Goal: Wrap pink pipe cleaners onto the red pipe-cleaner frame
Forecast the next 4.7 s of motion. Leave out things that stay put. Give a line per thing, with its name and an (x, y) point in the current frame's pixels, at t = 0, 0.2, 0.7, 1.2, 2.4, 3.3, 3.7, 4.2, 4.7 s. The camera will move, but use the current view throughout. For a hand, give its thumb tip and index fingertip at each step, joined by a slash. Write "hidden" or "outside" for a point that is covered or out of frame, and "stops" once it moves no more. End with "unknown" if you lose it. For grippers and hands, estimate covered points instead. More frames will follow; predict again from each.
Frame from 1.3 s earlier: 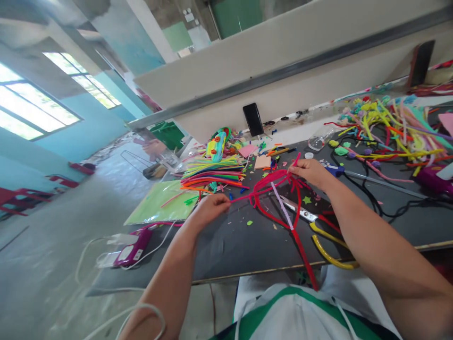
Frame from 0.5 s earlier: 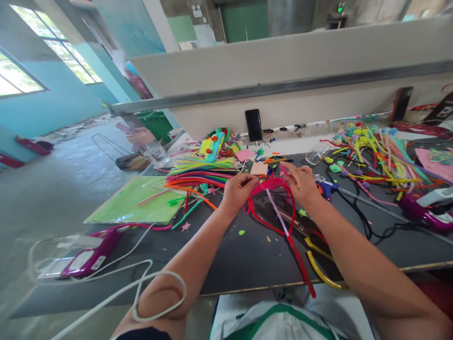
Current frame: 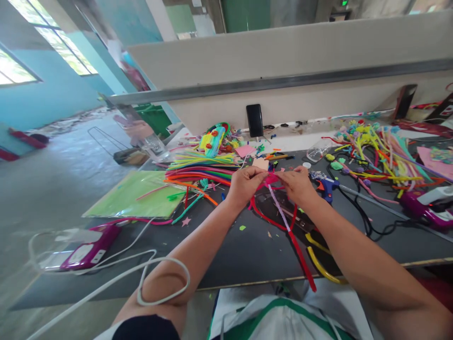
left hand: (267, 174)/(268, 177) (269, 175)/(269, 178) (261, 167)/(262, 170) (262, 154)/(262, 157) (266, 157)/(265, 158) (273, 153)/(271, 156) (281, 157)/(280, 160) (284, 163)/(284, 165) (286, 169)/(290, 169)
right hand: (284, 179)/(274, 176) (283, 180)/(273, 176) (274, 195)/(268, 196) (272, 198)/(268, 200) unknown

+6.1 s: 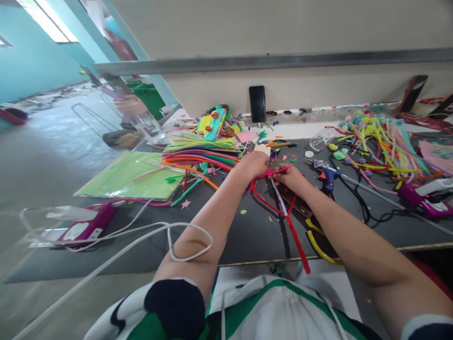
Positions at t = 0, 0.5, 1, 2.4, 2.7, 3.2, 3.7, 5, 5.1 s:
red pipe-cleaner frame with pink and lilac strands: (277, 192) (270, 191) (272, 187) (289, 171) (285, 168) (290, 173) (295, 172) (284, 186) (284, 187)
left hand: (264, 167)/(265, 168) (263, 167)/(264, 169) (274, 166)/(271, 165) (257, 149)/(249, 142) (278, 162)/(285, 154) (286, 165)/(292, 155) (258, 141)/(264, 138) (284, 162)/(284, 160) (284, 163)/(284, 161)
right hand: (274, 174)/(277, 172) (280, 170)/(277, 171) (286, 165)/(283, 166) (312, 150)/(309, 151) (307, 153)/(304, 156) (299, 155)/(297, 152) (306, 155)/(302, 153) (289, 167)/(286, 162) (289, 167)/(286, 161)

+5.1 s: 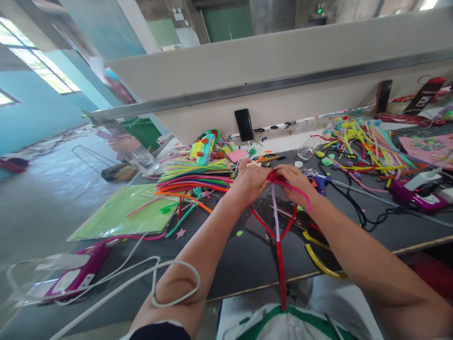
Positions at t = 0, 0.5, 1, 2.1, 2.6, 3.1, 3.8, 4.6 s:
red pipe-cleaner frame with pink and lilac strands: (275, 202) (276, 203) (277, 203) (277, 204) (280, 204) (313, 172) (340, 167) (328, 171)
left hand: (271, 179)/(271, 177) (271, 179)/(271, 178) (270, 181)/(272, 179) (266, 181)/(271, 181) (271, 184)/(274, 184) (239, 145)/(241, 146) (276, 169)/(277, 167) (286, 176)/(287, 170)
right hand: (277, 182)/(273, 177) (278, 182)/(273, 176) (275, 184)/(274, 181) (280, 181)/(281, 185) (280, 180)/(280, 182) (320, 152)/(313, 149) (322, 154)/(322, 147) unknown

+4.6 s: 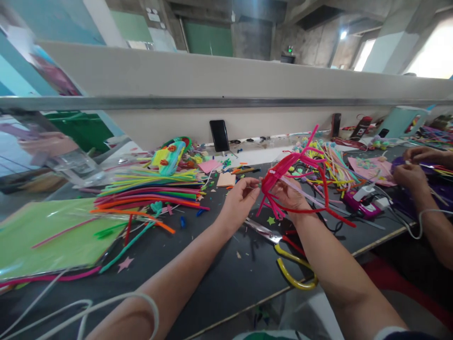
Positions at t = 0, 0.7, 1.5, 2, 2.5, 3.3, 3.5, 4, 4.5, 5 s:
red pipe-cleaner frame with pink and lilac strands: (296, 185) (287, 193) (291, 192) (287, 193) (252, 217) (244, 222) (250, 223) stops
left hand: (259, 190)/(260, 184) (259, 190)/(262, 192) (267, 193)/(266, 195) (265, 192)/(266, 192) (221, 179)/(223, 179) (238, 204)/(240, 202) (242, 203)/(242, 203) (241, 204)/(239, 206) stops

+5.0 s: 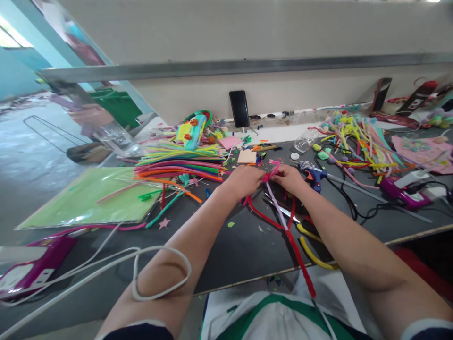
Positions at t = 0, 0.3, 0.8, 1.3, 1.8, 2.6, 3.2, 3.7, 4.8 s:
red pipe-cleaner frame with pink and lilac strands: (274, 199) (274, 200) (274, 199) (275, 199) (275, 203) (276, 197) (279, 200) (279, 194) (272, 183)
left hand: (262, 180)/(259, 180) (257, 179)/(256, 180) (261, 180)/(259, 181) (264, 181)/(259, 188) (275, 172)/(284, 167) (258, 157)/(258, 163) (267, 170)/(267, 176) (262, 163)/(263, 165) (262, 163)/(262, 165)
right hand: (272, 177)/(271, 179) (274, 177)/(271, 177) (274, 175)/(274, 176) (270, 179)/(266, 176) (268, 185)/(267, 184) (271, 178)/(273, 179) (275, 179)/(276, 180) (278, 172)/(279, 175) (329, 137)/(319, 136)

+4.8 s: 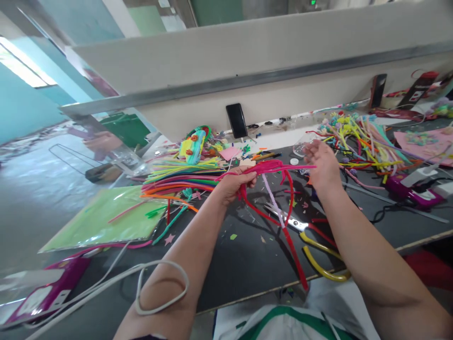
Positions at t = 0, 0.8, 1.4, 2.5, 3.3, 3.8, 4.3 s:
red pipe-cleaner frame with pink and lilac strands: (270, 193) (282, 209) (279, 204) (275, 213) (268, 192) (260, 195) (260, 195)
left hand: (258, 174)/(258, 175) (278, 191)/(279, 188) (251, 175)/(246, 179) (266, 185)/(266, 188) (273, 184)/(269, 183) stops
right hand: (322, 142)/(314, 142) (284, 194)/(283, 194) (285, 185)/(284, 185) (278, 196)/(279, 196) (282, 169)/(279, 176) (280, 170)/(272, 177) (276, 178)/(271, 181)

